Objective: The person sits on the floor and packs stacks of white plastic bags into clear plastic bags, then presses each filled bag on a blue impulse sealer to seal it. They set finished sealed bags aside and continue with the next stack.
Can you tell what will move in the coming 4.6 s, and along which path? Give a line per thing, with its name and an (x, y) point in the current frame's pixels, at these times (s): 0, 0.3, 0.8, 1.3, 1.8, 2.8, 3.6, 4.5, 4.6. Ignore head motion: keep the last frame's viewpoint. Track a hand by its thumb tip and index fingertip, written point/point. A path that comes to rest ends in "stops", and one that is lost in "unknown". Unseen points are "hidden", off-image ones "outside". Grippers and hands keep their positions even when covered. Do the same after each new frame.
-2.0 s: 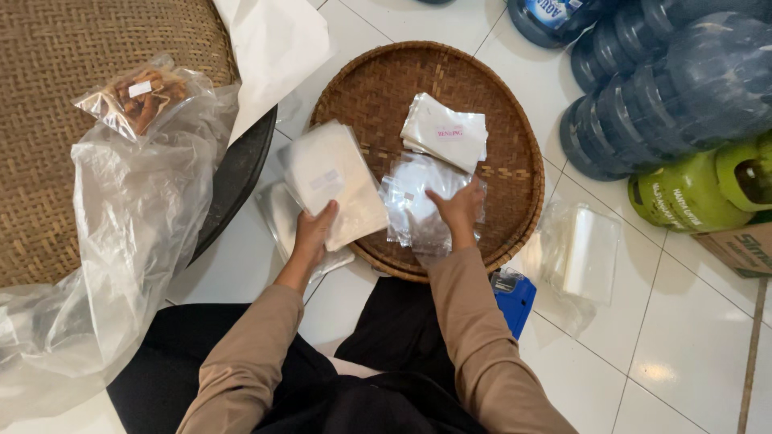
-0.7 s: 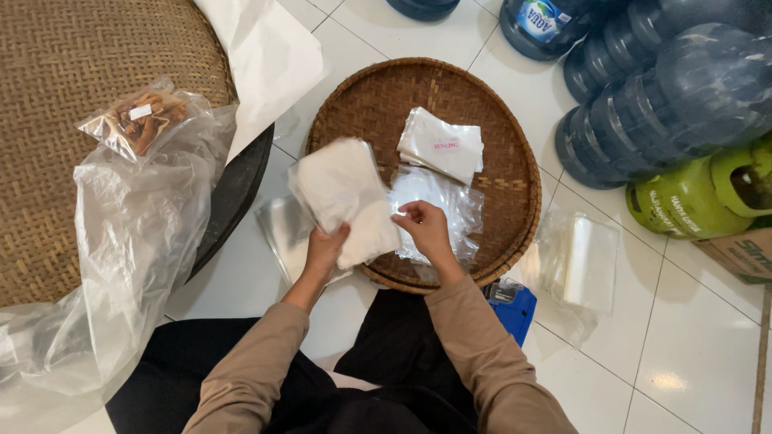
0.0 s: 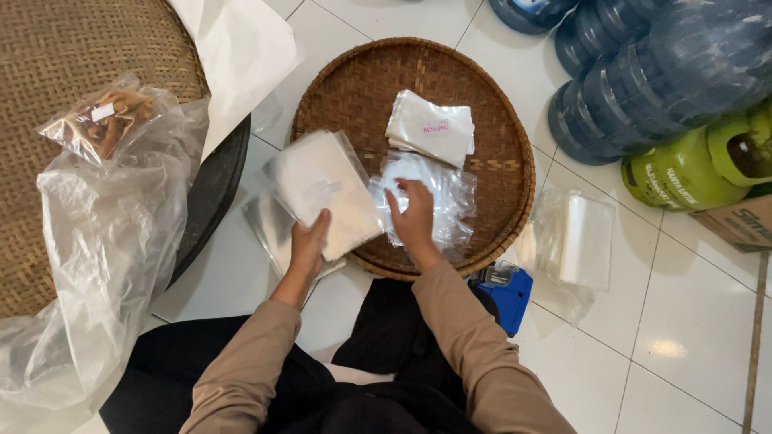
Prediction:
stack of clear plastic bags: (323, 193) (325, 193) (331, 195) (341, 196) (342, 189) (327, 198) (323, 197) stops
clear plastic bag: hidden hidden (475, 136) (370, 176) hidden hidden hidden hidden hidden
left hand: (326, 211)/(326, 204) (329, 211)/(325, 201) (334, 213)/(333, 206) (340, 218)/(336, 208) (326, 214)/(309, 198) (331, 219)/(327, 208) (329, 219)/(325, 206) stops
right hand: (387, 193)/(398, 182) (403, 212)/(450, 188) (460, 174)/(464, 167) (373, 203)/(392, 200) (359, 215)/(363, 195) (398, 222)/(434, 190) (404, 200)/(442, 185) (408, 199)/(422, 191) (428, 183)/(433, 181)

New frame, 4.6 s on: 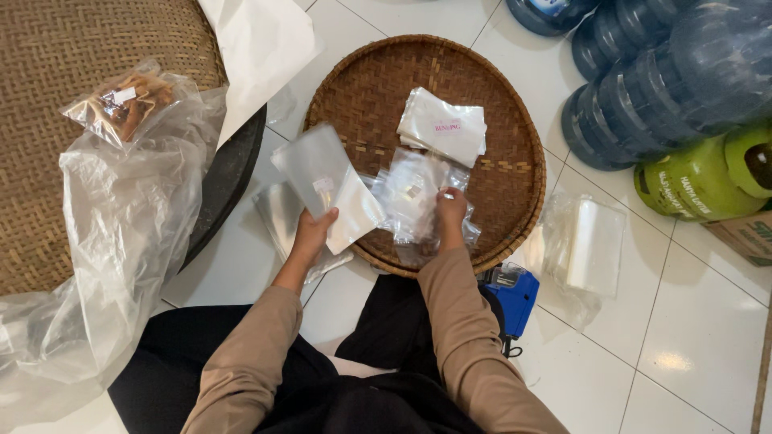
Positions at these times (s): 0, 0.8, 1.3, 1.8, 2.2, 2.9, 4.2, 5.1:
stack of clear plastic bags: (327, 188) (348, 197) (355, 199) (363, 175) (355, 191) (344, 170) (333, 217) (339, 223)
clear plastic bag: (416, 188) (463, 118) (381, 150) (362, 142) hidden hidden hidden hidden
clear plastic bag: hidden hidden hidden hidden hidden hidden (416, 195) (342, 216)
left hand: (335, 210)/(330, 199) (352, 220)/(351, 210) (357, 221)/(361, 209) (349, 218)/(319, 171) (335, 209)/(314, 186) (332, 207)/(319, 191) (335, 227)/(325, 212) (346, 241)/(337, 226)
right hand: (437, 183)/(442, 181) (455, 175)/(459, 161) (403, 188)/(403, 170) (377, 187)/(385, 181) (354, 202)/(367, 184) (360, 210)/(360, 194) (452, 188)/(464, 179) (363, 225)/(378, 202)

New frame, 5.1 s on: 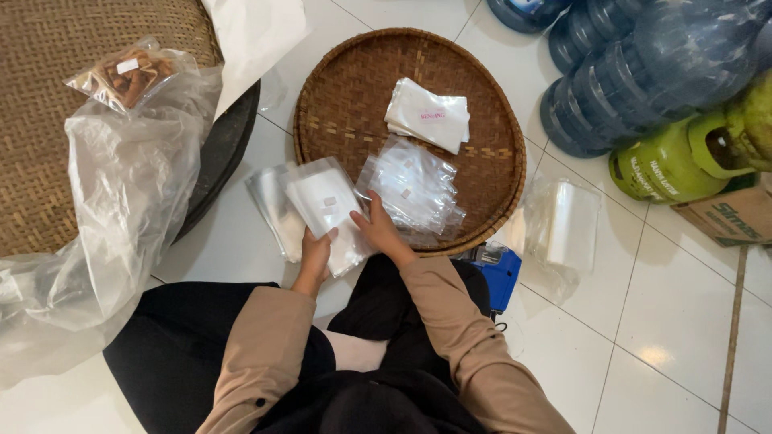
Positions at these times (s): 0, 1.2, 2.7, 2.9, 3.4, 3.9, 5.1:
clear plastic bag: hidden (395, 164) (322, 200) hidden hidden hidden hidden
right hand: (353, 213)/(367, 191) (414, 181)/(421, 173) (401, 200)/(432, 176) (394, 205)/(420, 187) (412, 207)/(435, 196) (406, 208)/(435, 191) (532, 385)/(445, 403)

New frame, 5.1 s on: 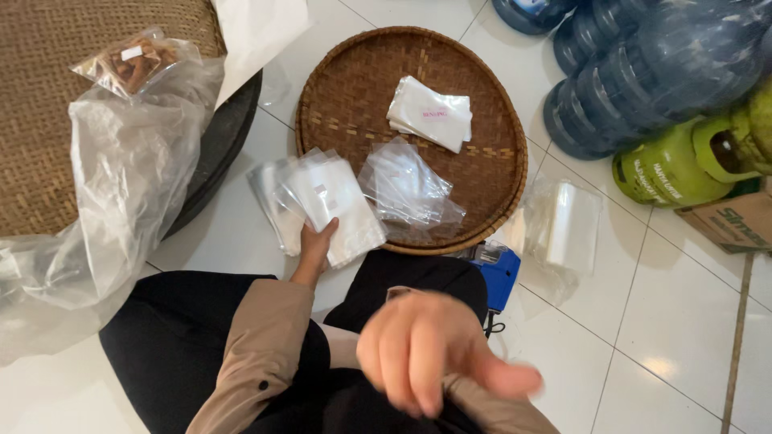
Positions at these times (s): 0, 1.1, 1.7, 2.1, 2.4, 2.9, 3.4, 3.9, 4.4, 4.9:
clear plastic bag: hidden hidden (434, 150) (373, 145) (350, 155) (332, 198) hidden hidden hidden hidden
clear plastic bag: hidden hidden hidden hidden hidden hidden hidden (429, 160) (364, 179) (329, 197)
left hand: (337, 220)/(325, 207) (336, 222)/(325, 210) (339, 223)/(327, 211) (338, 220)/(327, 208) (320, 209)/(322, 206) (337, 220)/(327, 208) stops
right hand: (523, 377)/(435, 393) (395, 210)/(437, 184) (427, 181)/(428, 172) (382, 189)/(379, 173) (363, 194)/(369, 177) (368, 238)/(378, 215) (410, 205)/(445, 171) (438, 179)/(441, 178) (390, 199)/(394, 191) (366, 211)/(370, 198)

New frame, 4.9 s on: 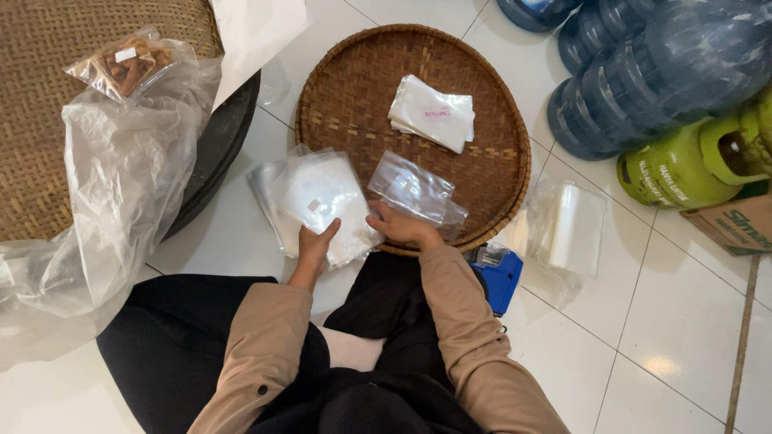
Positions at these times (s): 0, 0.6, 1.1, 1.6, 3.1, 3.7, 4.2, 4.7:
stack of clear plastic bags: (330, 205) (331, 206) (333, 206) (332, 205) (400, 156) (412, 159) (407, 164) (301, 200)
loose clear plastic bags: (416, 193) (404, 205) (405, 210) (408, 213) hidden hidden hidden hidden
left hand: (339, 221)/(324, 206) (338, 223)/(325, 210) (340, 222)/(326, 209) (340, 223)/(326, 210) (393, 164)/(372, 130) (390, 164)/(380, 127) (386, 162)/(380, 139) (292, 216)/(273, 203)
right hand: (367, 211)/(371, 197) (422, 239)/(434, 193) (421, 232)/(441, 203) (420, 224)/(431, 201) (400, 171)/(409, 161) (406, 170)/(416, 161) (402, 170)/(413, 157) (338, 203)/(329, 203)

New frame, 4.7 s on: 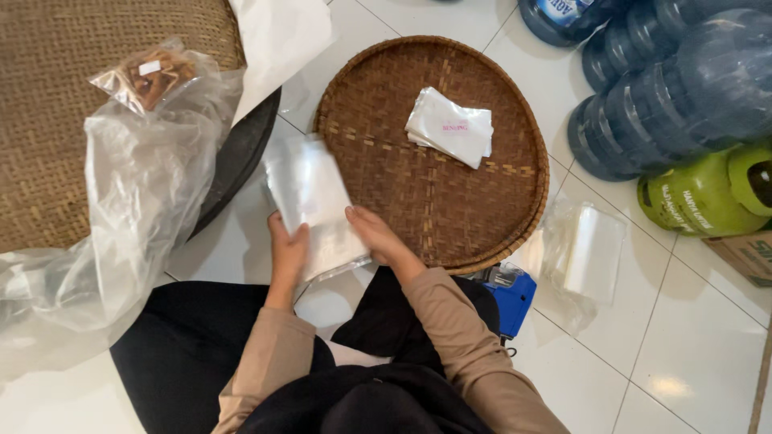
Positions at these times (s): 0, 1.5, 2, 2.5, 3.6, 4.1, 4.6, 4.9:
stack of clear plastic bags: (314, 207) (313, 219) (322, 200) (334, 220) (322, 219) (310, 209) (343, 207) (345, 197)
left hand: (304, 223)/(285, 209) (319, 237)/(281, 221) (327, 221)/(289, 193) (322, 221)/(303, 198) (323, 218)/(296, 212) (312, 210)/(289, 216) (251, 207)/(282, 194) (252, 222)/(294, 201)
right hand: (351, 212)/(341, 210) (319, 238)/(325, 219) (331, 223)/(335, 206) (339, 217)/(334, 205) (331, 228)/(335, 216) (361, 221)/(352, 215) (377, 221)/(389, 196) (373, 226)/(381, 200)

